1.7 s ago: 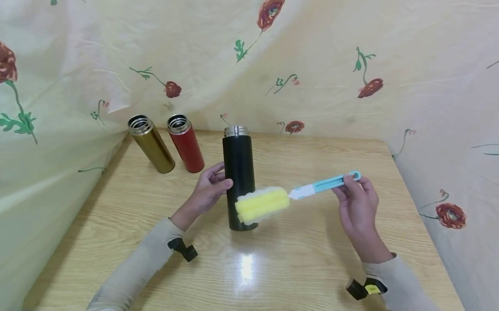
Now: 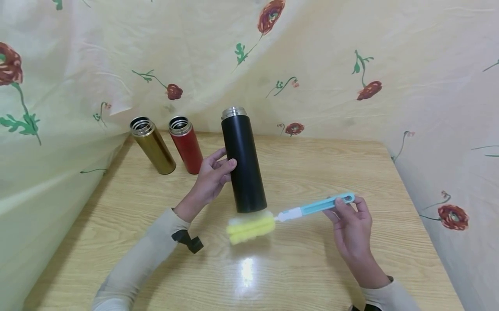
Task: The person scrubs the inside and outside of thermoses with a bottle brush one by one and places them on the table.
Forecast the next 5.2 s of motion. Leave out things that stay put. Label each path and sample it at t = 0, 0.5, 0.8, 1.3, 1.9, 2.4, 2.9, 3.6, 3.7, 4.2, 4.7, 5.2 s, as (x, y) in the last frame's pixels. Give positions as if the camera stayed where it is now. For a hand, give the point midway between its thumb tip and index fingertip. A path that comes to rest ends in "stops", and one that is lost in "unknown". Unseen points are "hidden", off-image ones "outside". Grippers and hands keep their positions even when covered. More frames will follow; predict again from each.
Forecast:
black thermos: (243, 162) (241, 163) (241, 163) (241, 163) (240, 162) (237, 159) (236, 152) (233, 146) (232, 145) (231, 143) (228, 144) (228, 146)
bottle brush with yellow sponge and blue handle: (288, 215) (293, 213) (294, 211) (292, 211) (300, 211) (312, 206) (322, 203) (334, 176) (337, 174) (348, 169) (354, 165) (359, 168)
left hand: (244, 153) (241, 154) (242, 154) (242, 155) (240, 154) (239, 153) (241, 151) (239, 145) (238, 144) (237, 141) (235, 144) (235, 146)
right hand: (350, 199) (360, 198) (359, 197) (354, 198) (367, 199) (380, 196) (393, 189) (403, 198) (403, 199) (405, 201) (395, 198) (388, 201)

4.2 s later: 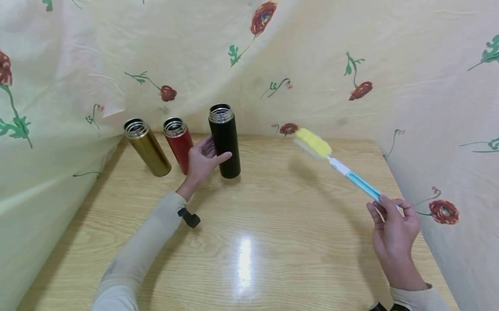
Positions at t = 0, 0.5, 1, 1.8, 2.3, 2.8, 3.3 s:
bottle brush with yellow sponge and blue handle: (341, 168) (347, 164) (352, 167) (354, 179) (351, 182) (345, 187) (342, 189)
right hand: (395, 198) (386, 196) (379, 198) (379, 203) (375, 206) (361, 212) (358, 218)

